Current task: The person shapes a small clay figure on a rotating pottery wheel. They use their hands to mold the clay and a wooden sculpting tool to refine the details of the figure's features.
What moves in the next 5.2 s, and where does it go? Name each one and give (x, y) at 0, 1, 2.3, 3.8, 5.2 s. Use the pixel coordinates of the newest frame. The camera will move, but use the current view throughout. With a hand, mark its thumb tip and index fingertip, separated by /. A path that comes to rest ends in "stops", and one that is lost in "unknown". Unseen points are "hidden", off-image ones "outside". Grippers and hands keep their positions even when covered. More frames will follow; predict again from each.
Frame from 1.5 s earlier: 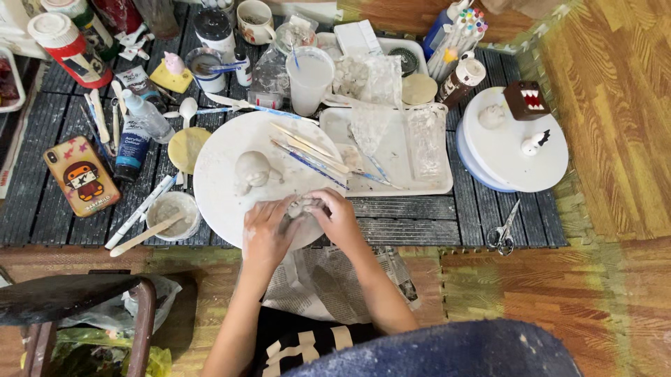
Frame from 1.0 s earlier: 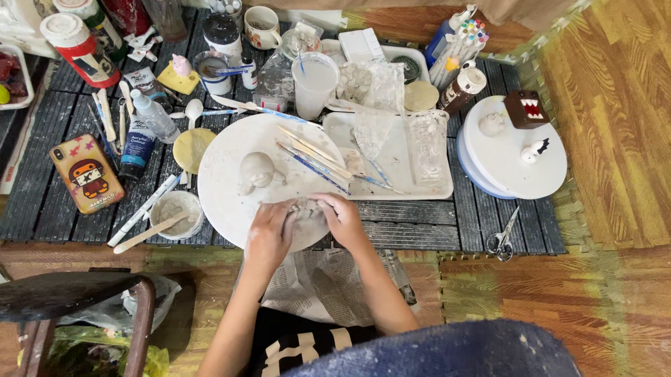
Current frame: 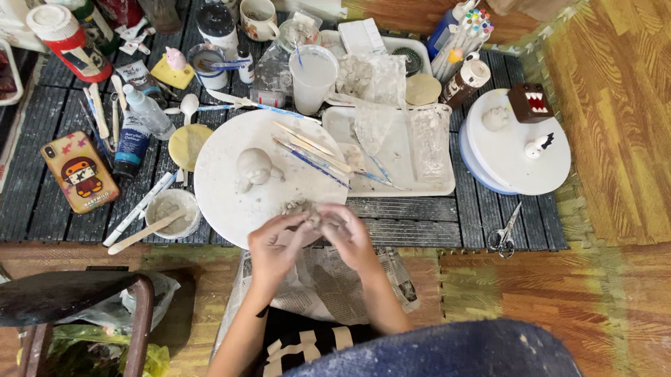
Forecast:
small piece of grey clay: (313, 219) (314, 233) (315, 229) (316, 236) (285, 223)
left hand: (307, 226)/(304, 214) (308, 240)/(310, 231) (310, 240)/(304, 230) (306, 239)/(302, 228) (279, 225)/(288, 211)
right hand: (323, 227)/(323, 211) (319, 239)/(313, 223) (316, 238)/(312, 219) (320, 233)/(315, 226) (284, 231)/(286, 213)

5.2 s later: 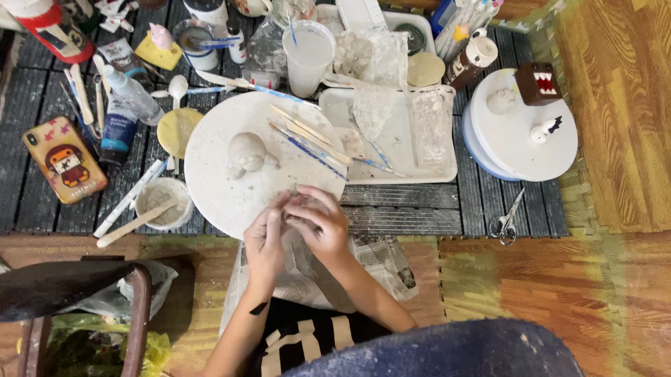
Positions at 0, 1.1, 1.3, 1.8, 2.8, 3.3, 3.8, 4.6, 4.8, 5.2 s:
small piece of grey clay: (285, 215) hidden hidden hidden hidden (291, 211) (322, 213) (321, 211) (319, 214) (315, 216)
left hand: (278, 216)/(288, 201) (298, 211)/(304, 173) (307, 221)/(311, 175) (282, 246)/(307, 171) (244, 229)/(275, 159) (259, 175)/(302, 151) (321, 227)/(317, 202) (325, 228)/(320, 210) (322, 232)/(317, 214) (318, 231)/(318, 214)
right hand: (284, 222)/(286, 204) (317, 269)/(305, 186) (336, 241)/(333, 166) (313, 284)/(317, 200) (288, 289)/(288, 199) (303, 212)/(309, 195) (324, 214)/(314, 201) (321, 218)/(317, 212) (319, 224)/(315, 214) (313, 227)/(311, 217)

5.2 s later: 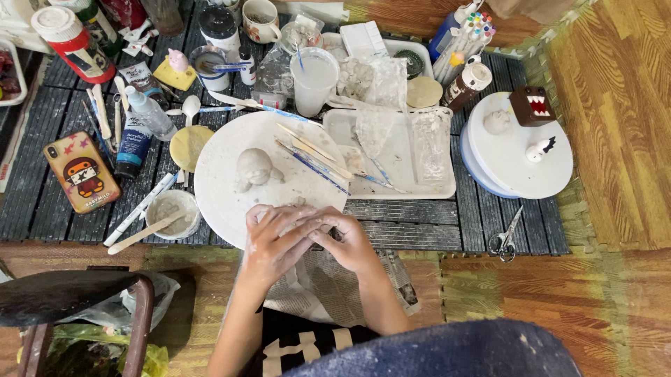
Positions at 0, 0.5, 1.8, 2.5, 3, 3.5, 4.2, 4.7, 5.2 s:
small piece of grey clay: (312, 224) (307, 227) (312, 224) (305, 218) (301, 213) (298, 221) (296, 225) (294, 227) (292, 217)
left hand: (315, 238)/(315, 221) (316, 234)/(301, 223) (314, 233)/(291, 209) (310, 231)/(294, 211) (301, 228)/(284, 201) (301, 232)/(297, 212) (304, 233)/(287, 211) (304, 234)/(288, 211) (301, 229)/(290, 215)
right hand: (311, 236)/(309, 226) (310, 234)/(308, 222) (321, 229)/(323, 203) (314, 226)/(318, 195) (305, 219)/(308, 198) (302, 227)/(304, 200) (311, 223)/(307, 204) (305, 231)/(303, 211) (302, 227)/(305, 199)

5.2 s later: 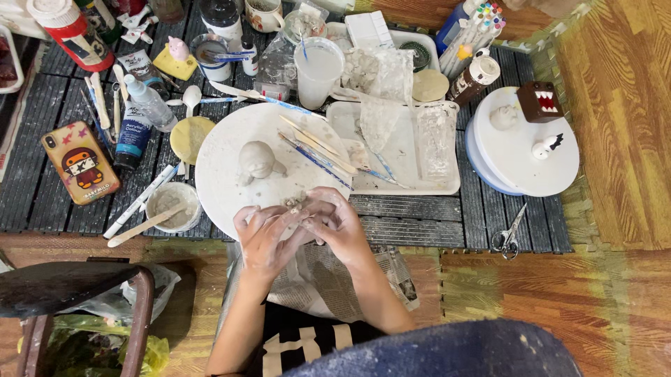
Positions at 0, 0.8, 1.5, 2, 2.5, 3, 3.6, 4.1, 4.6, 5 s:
small piece of grey clay: (296, 212) hidden hidden hidden hidden hidden (290, 206) (282, 206) (280, 204) (296, 218)
crumbly lump of grey clay: (294, 202) (294, 202) (294, 202) (294, 202) (294, 202) (303, 205) (306, 207) (302, 204) (302, 206) (308, 198)
left hand: (304, 224)/(294, 210) (272, 199)/(261, 181) (262, 176)/(261, 157) (266, 179)/(261, 161) (267, 182)/(250, 151) (260, 181)/(256, 169) (293, 215)/(287, 201) (284, 215)/(277, 203) (282, 213)/(276, 200) (301, 228)/(292, 215)
right hand: (306, 222)/(309, 193) (301, 210)/(307, 175) (322, 186)/(330, 168) (328, 185)/(336, 165) (325, 186)/(329, 168) (302, 206)/(299, 195) (303, 202)/(302, 195) (309, 199)/(310, 191) (307, 201)/(305, 195) (312, 209)/(314, 193)

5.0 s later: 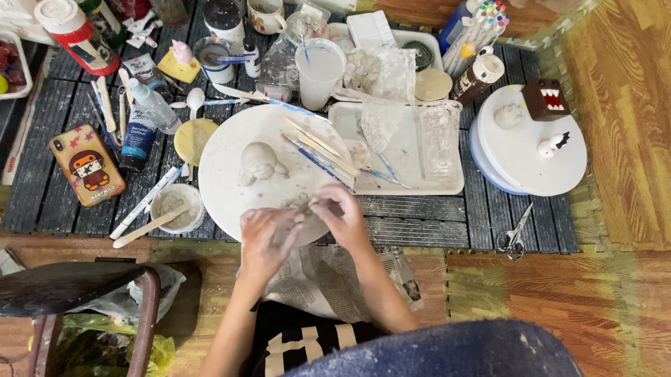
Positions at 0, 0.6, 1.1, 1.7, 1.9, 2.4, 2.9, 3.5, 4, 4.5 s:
small piece of grey clay: (299, 217) (296, 218) (277, 201) (254, 181) (254, 181) hidden hidden (255, 181) (258, 181) (253, 176)
left hand: (304, 227)/(296, 213) (302, 223)/(290, 211) (256, 199)/(245, 191) (269, 193)/(260, 169) (265, 199)/(255, 180) (273, 191)/(263, 168) (284, 188)/(272, 163) (262, 193)/(250, 175) (258, 205)/(255, 189) (278, 173)/(247, 129)
right hand: (315, 208)/(318, 192) (304, 221)/(302, 210) (327, 196)/(320, 180) (323, 186)/(318, 178) (325, 184)/(319, 177) (325, 184)/(320, 177) (325, 184)/(320, 177) (324, 184)/(319, 177) (326, 183)/(322, 176) (321, 194)/(318, 181)

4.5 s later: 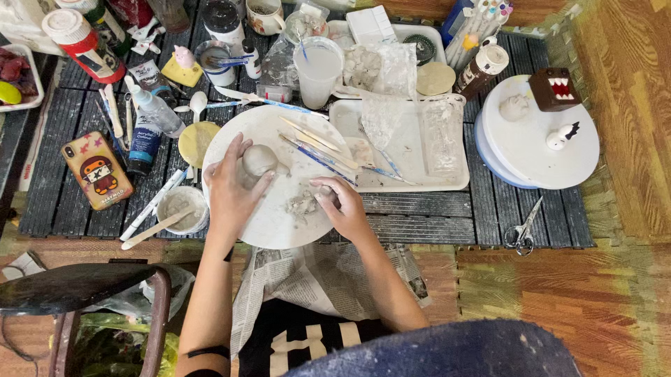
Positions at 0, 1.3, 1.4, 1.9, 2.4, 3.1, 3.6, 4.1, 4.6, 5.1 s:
left hand: (274, 177)/(240, 134) (261, 181)/(247, 139) (260, 180)/(247, 138) (260, 191)/(248, 163) (251, 201)/(239, 182) (267, 201)/(257, 176) (273, 198)/(263, 169) (291, 203)/(286, 174) (261, 195)/(255, 176) (245, 199)/(246, 190)

